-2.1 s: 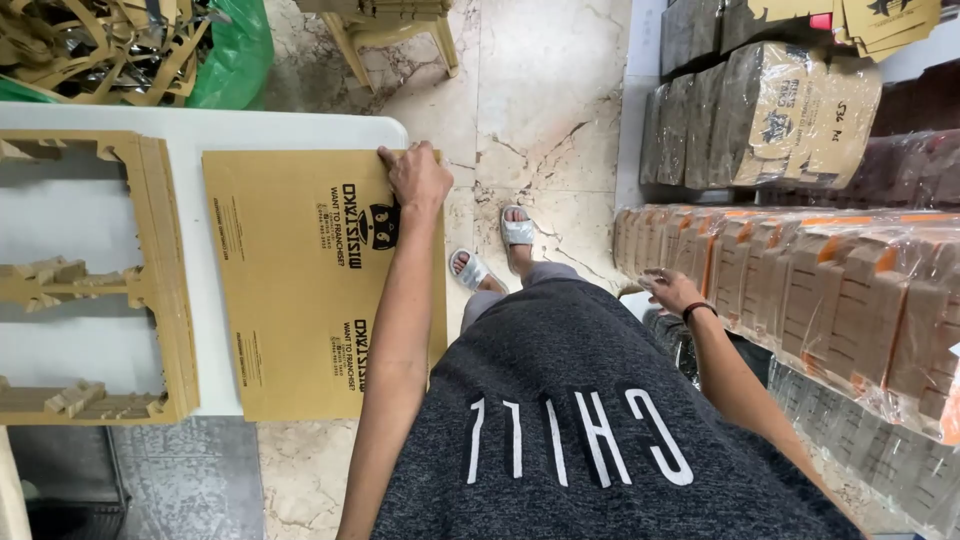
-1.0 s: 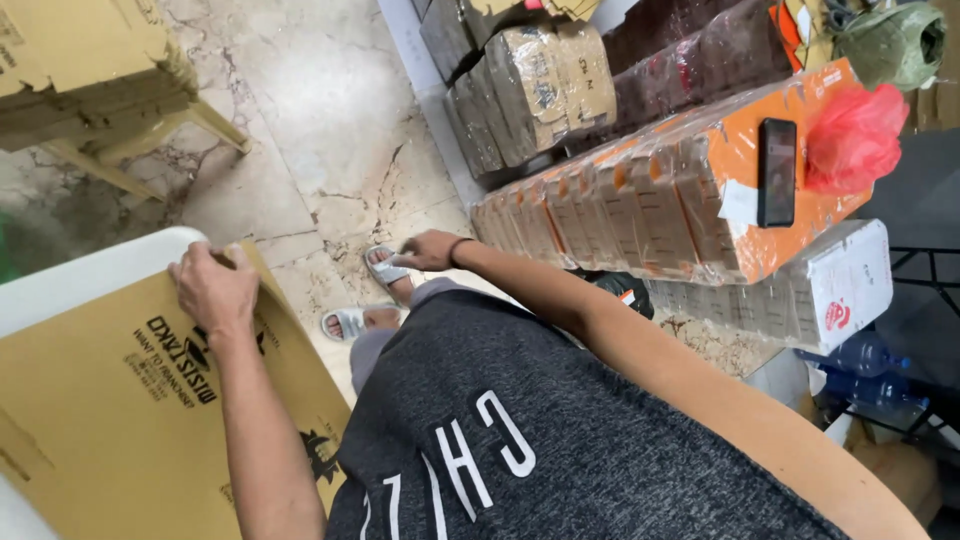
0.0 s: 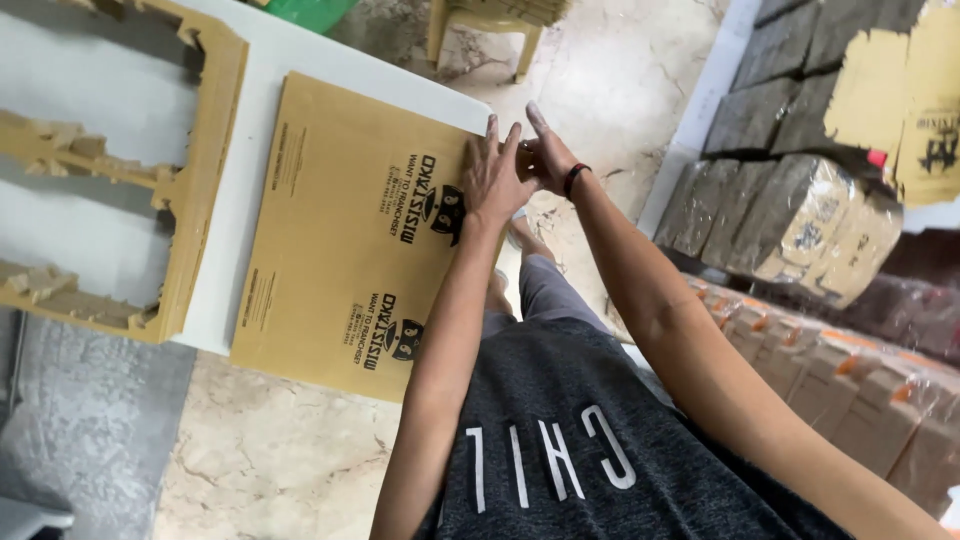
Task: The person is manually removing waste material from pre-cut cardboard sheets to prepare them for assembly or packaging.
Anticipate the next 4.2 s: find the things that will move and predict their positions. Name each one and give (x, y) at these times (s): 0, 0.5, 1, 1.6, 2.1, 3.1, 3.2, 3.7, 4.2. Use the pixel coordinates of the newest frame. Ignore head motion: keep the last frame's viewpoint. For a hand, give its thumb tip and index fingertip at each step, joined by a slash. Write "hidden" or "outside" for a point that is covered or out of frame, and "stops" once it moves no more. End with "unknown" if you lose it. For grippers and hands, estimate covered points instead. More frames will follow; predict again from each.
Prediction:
printed pre-cut brown cardboard sheets: (367, 243) (365, 248) (389, 268) (387, 268) (370, 277) (372, 259) (372, 263) (368, 259) (374, 266)
left hand: (537, 182)/(517, 126) (363, 388)/(351, 412) (435, 408)/(423, 405) (444, 407)/(442, 394) (471, 250)/(415, 228) (506, 223)/(443, 168) (483, 228)/(446, 166) (487, 213)/(449, 165) (493, 224)/(456, 177)
right hand: (530, 110)/(507, 155) (475, 177)/(501, 187) (486, 197)/(501, 189) (502, 181)/(511, 172) (514, 216)/(518, 210) (509, 204)/(520, 214) (510, 204)/(518, 215) (516, 205)/(530, 222) (529, 200)/(534, 195)

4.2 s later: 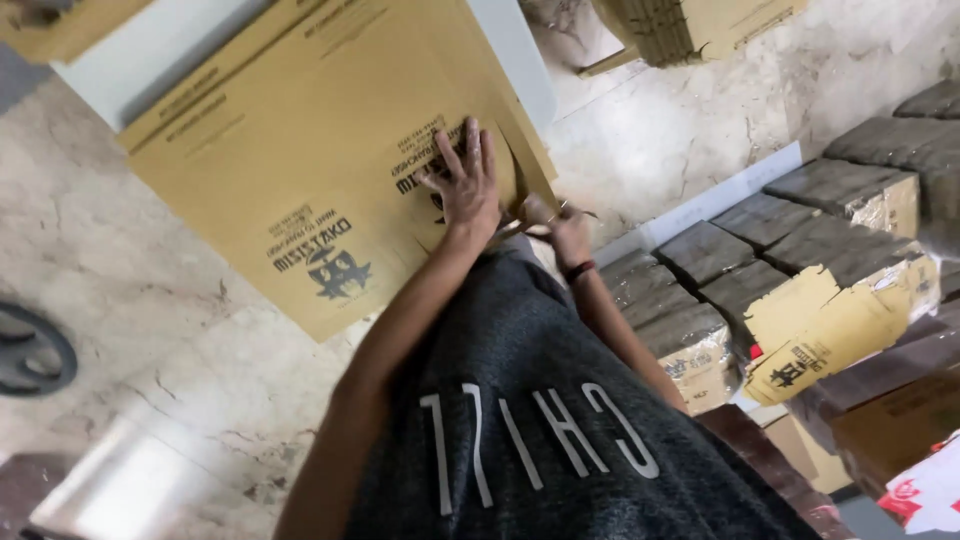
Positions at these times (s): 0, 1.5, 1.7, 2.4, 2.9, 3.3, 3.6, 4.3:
printed pre-cut brown cardboard sheets: (348, 158) (336, 162) (333, 160) (335, 146) (334, 144) (340, 157) (327, 150) (340, 156)
left hand: (482, 200)/(484, 135) (448, 93)/(396, 15) (471, 86)/(398, 14) (444, 109)/(412, 21) (454, 117)/(415, 34) (444, 115)/(463, 55) (434, 108)/(468, 53) outside
right hand: (529, 207)/(535, 204) (480, 105)/(499, 133) (487, 86)/(498, 114) (486, 70)/(492, 116) (481, 59)/(485, 113) (475, 76)/(509, 97) (454, 52)/(491, 86) outside/(440, 5)

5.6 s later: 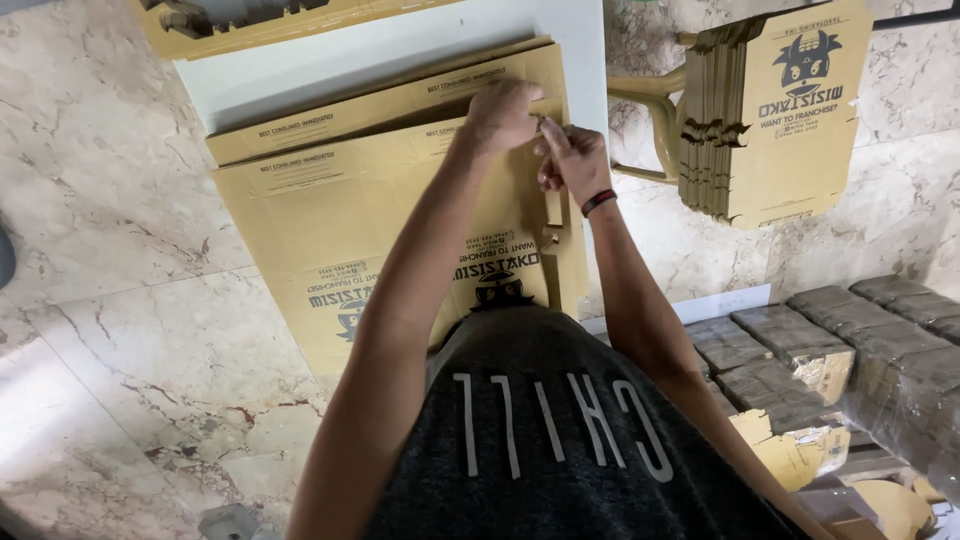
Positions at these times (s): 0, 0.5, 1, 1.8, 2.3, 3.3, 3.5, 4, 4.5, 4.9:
left hand: (520, 126)/(532, 120) (526, 124)/(528, 122) (472, 120)/(493, 40) (454, 216)/(481, 161) (455, 215)/(479, 174) (348, 147)/(338, 112) (345, 147)/(342, 122) (350, 186)/(327, 130) (398, 321)/(431, 276) (410, 328)/(430, 277)
right hand: (543, 125)/(536, 152) (530, 123)/(542, 162) (527, 131)/(526, 132) (488, 154)/(514, 164) (466, 185)/(503, 186) (531, 329)/(528, 326) (465, 328)/(470, 335) (437, 332)/(440, 334) (422, 336)/(435, 338) (412, 334)/(417, 345)

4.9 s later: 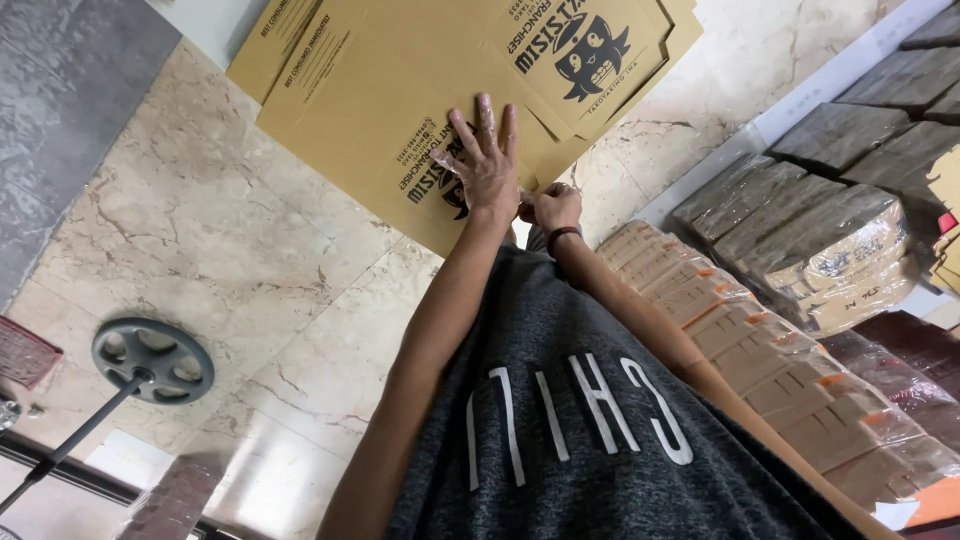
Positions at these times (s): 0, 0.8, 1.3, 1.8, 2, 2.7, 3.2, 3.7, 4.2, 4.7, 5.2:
printed pre-cut brown cardboard sheets: (480, 72) (479, 88) (485, 85) (456, 70) (442, 64) (441, 65) (439, 67) (424, 73) stops
left hand: (516, 184)/(507, 103) (488, 217)/(449, 139) (493, 218)/(455, 136) (436, 229)/(448, 241) (442, 223)/(451, 232) (371, 218)/(417, 216) (381, 212)/(406, 212) (382, 182)/(404, 182) (343, 188)/(384, 197) (339, 202)/(378, 197) (317, 203)/(360, 195)
right hand: (522, 194)/(533, 199) (478, 240)/(477, 243) (473, 245)/(481, 251) (470, 272)/(477, 275) (440, 239)/(483, 242) (408, 209)/(444, 203) (380, 209)/(417, 199) (348, 222)/(392, 191) (380, 178)/(399, 152) (345, 174)/(365, 177) (358, 148)/(379, 150)

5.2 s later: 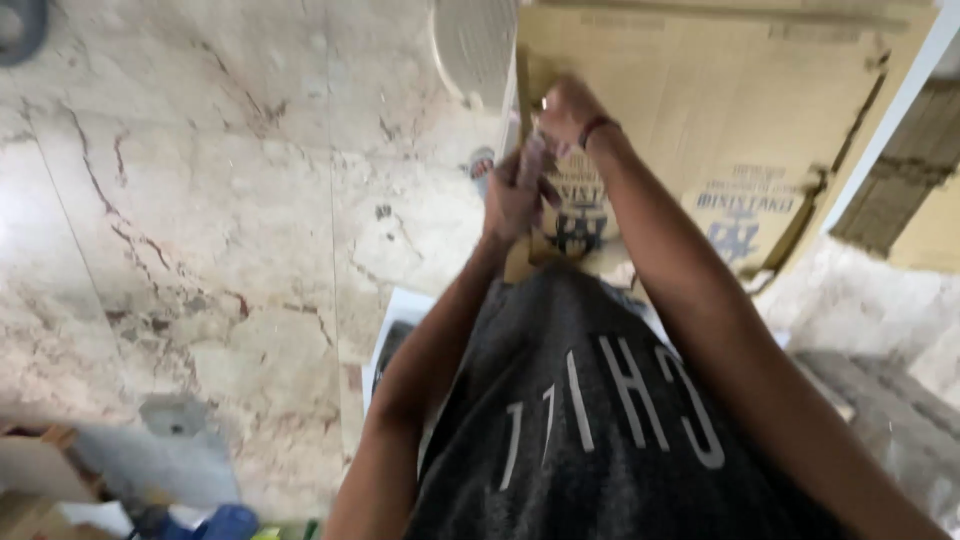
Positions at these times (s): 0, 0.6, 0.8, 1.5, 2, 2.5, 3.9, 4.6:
printed pre-cut brown cardboard sheets: (682, 143) (679, 162) (672, 162) (713, 188) (691, 184) (673, 156) (697, 136) (692, 146)
left hand: (534, 145)/(552, 169) (537, 228)/(538, 213) (513, 254)/(518, 249) (620, 271)/(631, 266) (543, 276)/(557, 271) (636, 216)/(642, 160) (617, 164)/(663, 78) (608, 161)/(669, 80)
right hand: (533, 107)/(543, 126) (705, 216)/(702, 235) (671, 244)/(672, 269) (681, 218)/(673, 244) (664, 230)/(680, 254) (670, 222)/(656, 219) (665, 185)/(656, 216) (695, 181)/(675, 212)

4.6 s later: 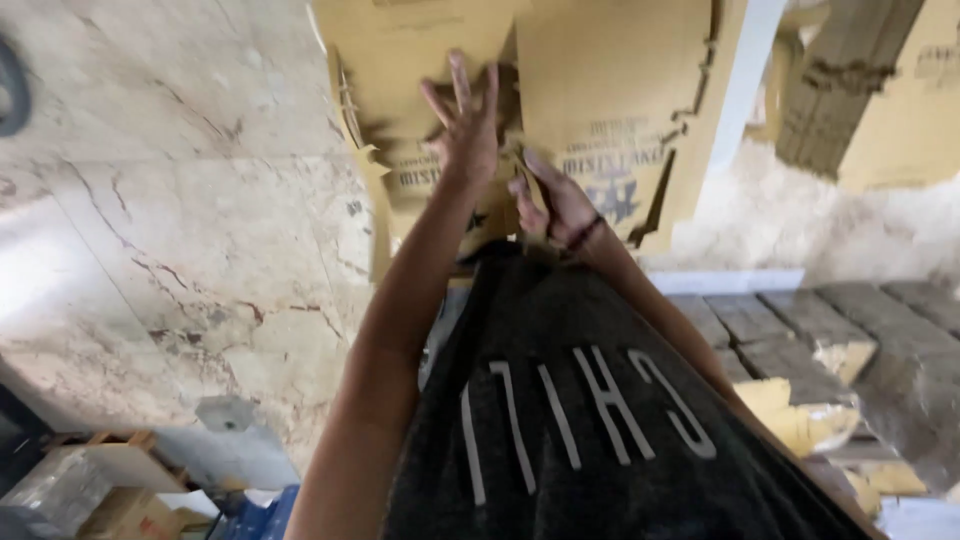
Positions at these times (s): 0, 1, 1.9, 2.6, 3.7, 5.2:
left hand: (460, 147)/(489, 57) (468, 133)/(505, 87) (543, 166)/(519, 180) (521, 150)/(545, 173) (546, 152)/(553, 165) (536, 120)/(543, 112)
right hand: (529, 157)/(513, 191) (523, 156)/(505, 181) (546, 203)/(548, 208) (528, 160)/(569, 184) (511, 151)/(559, 152) (522, 101)/(537, 99)

